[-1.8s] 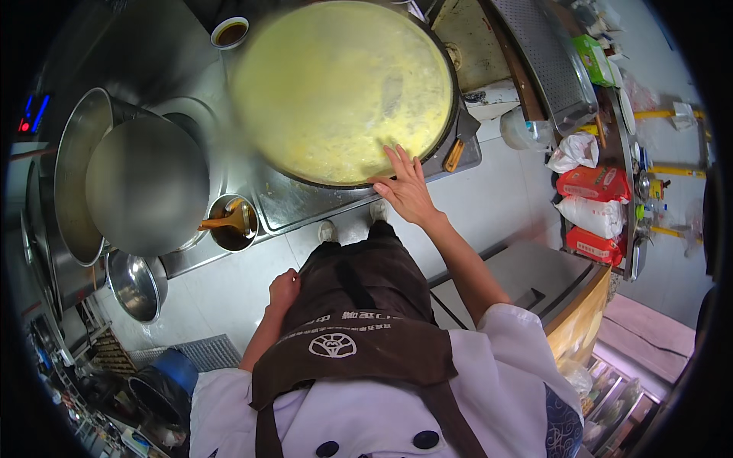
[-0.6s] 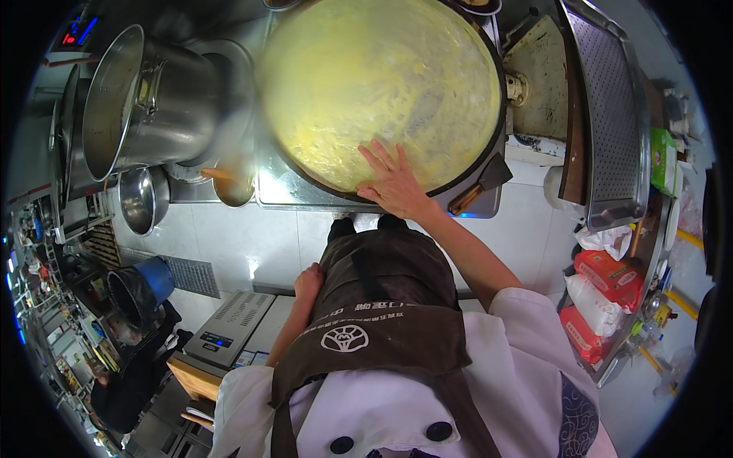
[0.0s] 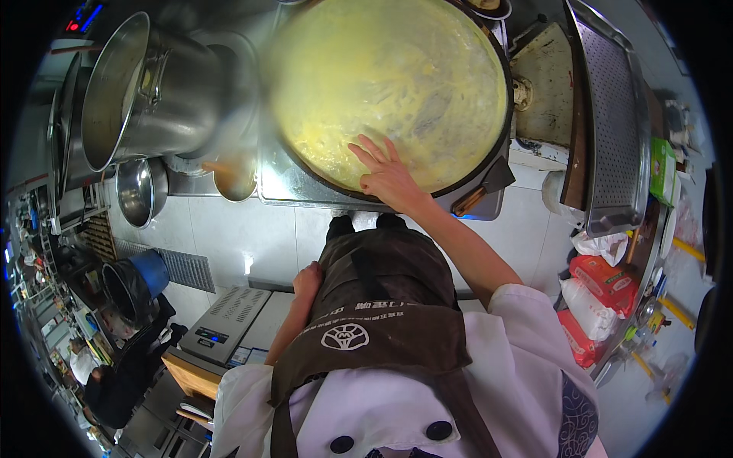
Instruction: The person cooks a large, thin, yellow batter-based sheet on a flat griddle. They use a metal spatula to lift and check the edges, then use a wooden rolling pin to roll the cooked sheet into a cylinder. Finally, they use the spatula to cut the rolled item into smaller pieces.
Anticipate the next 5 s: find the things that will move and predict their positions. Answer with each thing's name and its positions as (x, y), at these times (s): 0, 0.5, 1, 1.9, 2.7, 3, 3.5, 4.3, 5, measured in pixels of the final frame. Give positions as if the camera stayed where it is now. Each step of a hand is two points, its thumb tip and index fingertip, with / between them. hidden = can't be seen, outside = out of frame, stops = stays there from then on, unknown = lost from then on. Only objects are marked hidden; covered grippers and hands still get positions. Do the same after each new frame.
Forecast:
left hand: (318, 267)/(316, 270) (319, 267)/(317, 269) (318, 266)/(317, 269) (310, 251)/(309, 253) (369, 190)/(367, 188) (369, 189)/(366, 188) (369, 187)/(368, 187) (370, 187)/(367, 185) (363, 189)/(364, 189)
right hand: (369, 189)/(374, 190) (367, 189)/(376, 192) (364, 190)/(361, 189) (370, 187)/(375, 188) (402, 185)/(401, 181) (399, 185)/(398, 181) (382, 196)/(387, 189) (376, 192)/(377, 190) (383, 188)/(385, 187)

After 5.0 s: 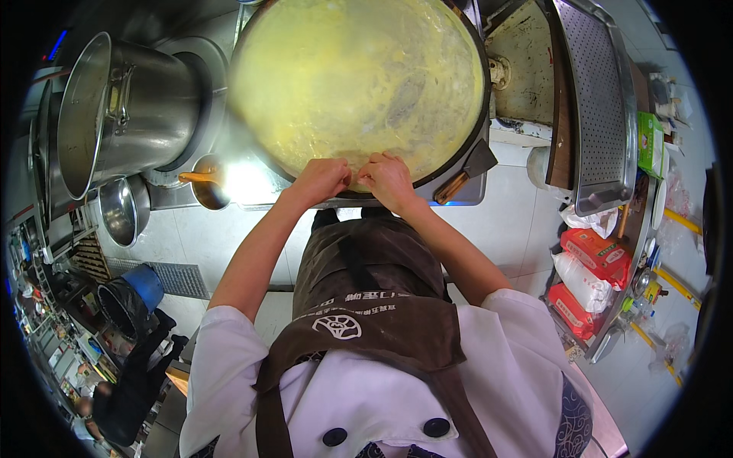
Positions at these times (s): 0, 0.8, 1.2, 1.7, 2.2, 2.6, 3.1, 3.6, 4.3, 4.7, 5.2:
metal spatula with wooden handle: (467, 172) (469, 174) (471, 174) (472, 169) (496, 185) (391, 183) (356, 193) (349, 193) (353, 192) (371, 197) (375, 197)
left hand: (341, 185)/(342, 185) (293, 186)/(289, 184) (283, 214)/(281, 213) (289, 214)/(286, 213) (290, 210)/(288, 208) (290, 205)/(287, 203) (279, 213)/(277, 211) (285, 212)/(283, 210) (285, 212)/(283, 210) (281, 200)/(279, 199) (304, 163)/(301, 159)
right hand: (361, 182)/(363, 181) (451, 191)/(467, 197) (447, 173)/(460, 182) (451, 175)/(461, 184) (484, 196)/(485, 198) (416, 201)/(409, 197) (374, 200)/(377, 197) (368, 201)/(367, 195) (374, 198)/(371, 192) (397, 205)/(398, 197) (400, 206)/(401, 197)

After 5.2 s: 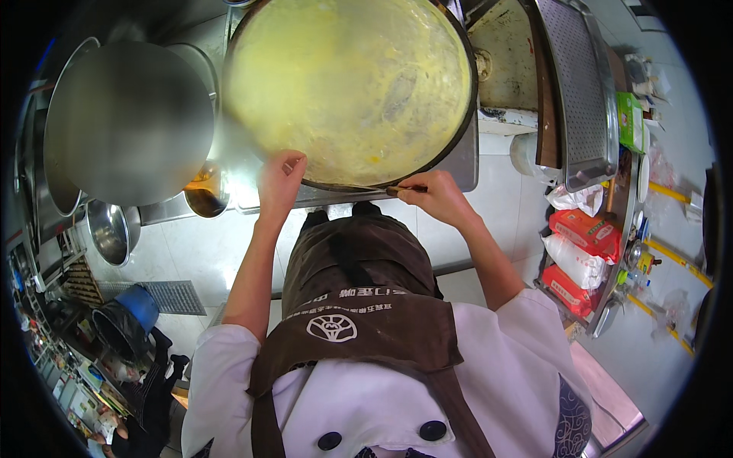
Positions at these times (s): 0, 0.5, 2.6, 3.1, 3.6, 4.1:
metal spatula with wooden handle: (378, 189) (389, 183) (444, 188) (435, 186) (389, 179) (387, 177)
left hand: (303, 161)/(300, 158) (302, 159)/(301, 155) (335, 175)/(334, 172) (317, 161)/(317, 157) (341, 147)/(343, 141) (333, 139)/(335, 135)
right hand: (403, 195)/(403, 187) (405, 181)/(407, 180) (447, 214)/(457, 197) (446, 214)/(451, 195) (408, 172)/(415, 169) (404, 173)/(410, 171)

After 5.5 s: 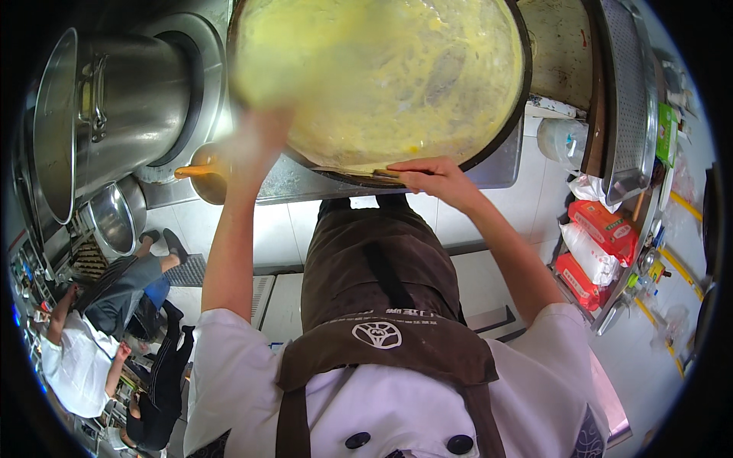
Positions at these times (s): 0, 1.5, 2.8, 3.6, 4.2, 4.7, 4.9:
metal spatula with wooden handle: (369, 176) (343, 182) (344, 201) (337, 175) (353, 172) (353, 173) (365, 168)
large thin yellow batter sheet: (380, 73) (375, 75) (383, 60) (404, 55) (414, 56) stops
left hand: (286, 115)/(289, 106) (294, 146)/(304, 136) (300, 132)/(302, 128) (294, 127)/(300, 120) stops
right hand: (404, 177)/(391, 171) (371, 207)/(368, 186) (326, 228)/(319, 229) (308, 186)/(298, 181) (328, 176)/(320, 171) (329, 178)/(321, 174) (340, 171)/(333, 168)

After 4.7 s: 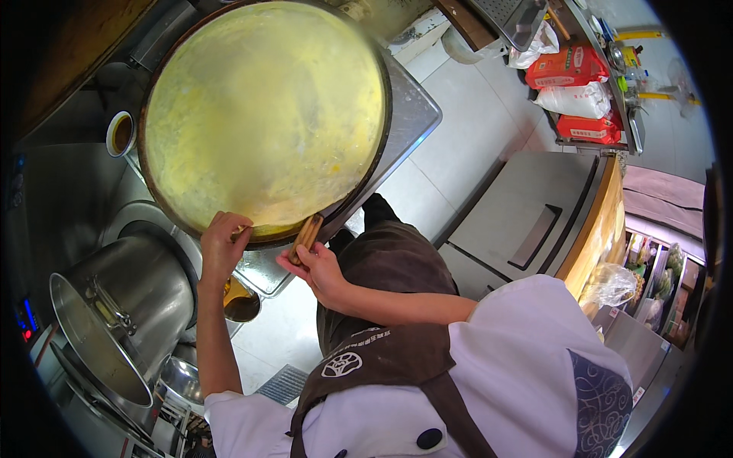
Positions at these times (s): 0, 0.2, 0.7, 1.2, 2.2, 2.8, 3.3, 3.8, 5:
metal spatula with wooden handle: (313, 223) (317, 212) (312, 221) (319, 205) (326, 191) (330, 178) (335, 167) (346, 169) (273, 244)
right hand: (298, 241)/(293, 243) (301, 230)/(297, 231) (298, 237)/(291, 239) (306, 218)/(299, 219) (324, 186)/(318, 187) (334, 168)/(328, 168) (342, 156)/(333, 156) (349, 159)/(343, 162) (287, 255)/(284, 253)

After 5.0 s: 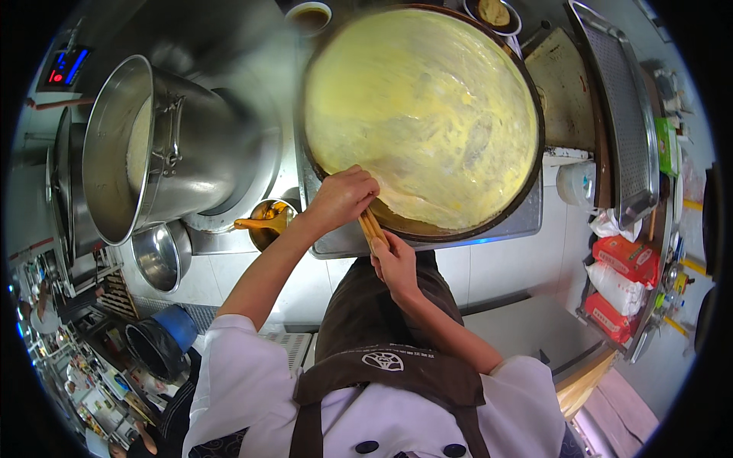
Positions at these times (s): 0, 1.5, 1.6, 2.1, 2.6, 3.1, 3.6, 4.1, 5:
metal spatula with wooden handle: (368, 220) (311, 122) (311, 122) (315, 107) (316, 104) (305, 117) (539, 224) (517, 214) (520, 215)
left hand: (372, 198)/(370, 194) (288, 204)/(287, 198) (286, 205)/(285, 200) (290, 210)/(289, 205) (292, 210)/(292, 206) (290, 215)/(289, 212) (324, 199)/(323, 192) (376, 206)/(375, 200) (369, 198)/(373, 189)
right hand: (374, 238)/(368, 234) (303, 134)/(297, 148) (303, 133)/(297, 148) (304, 118)/(301, 134) (304, 117)/(302, 132) (292, 130)/(288, 145) (514, 238)/(504, 242) (496, 228)/(504, 229) (382, 207)/(382, 204)

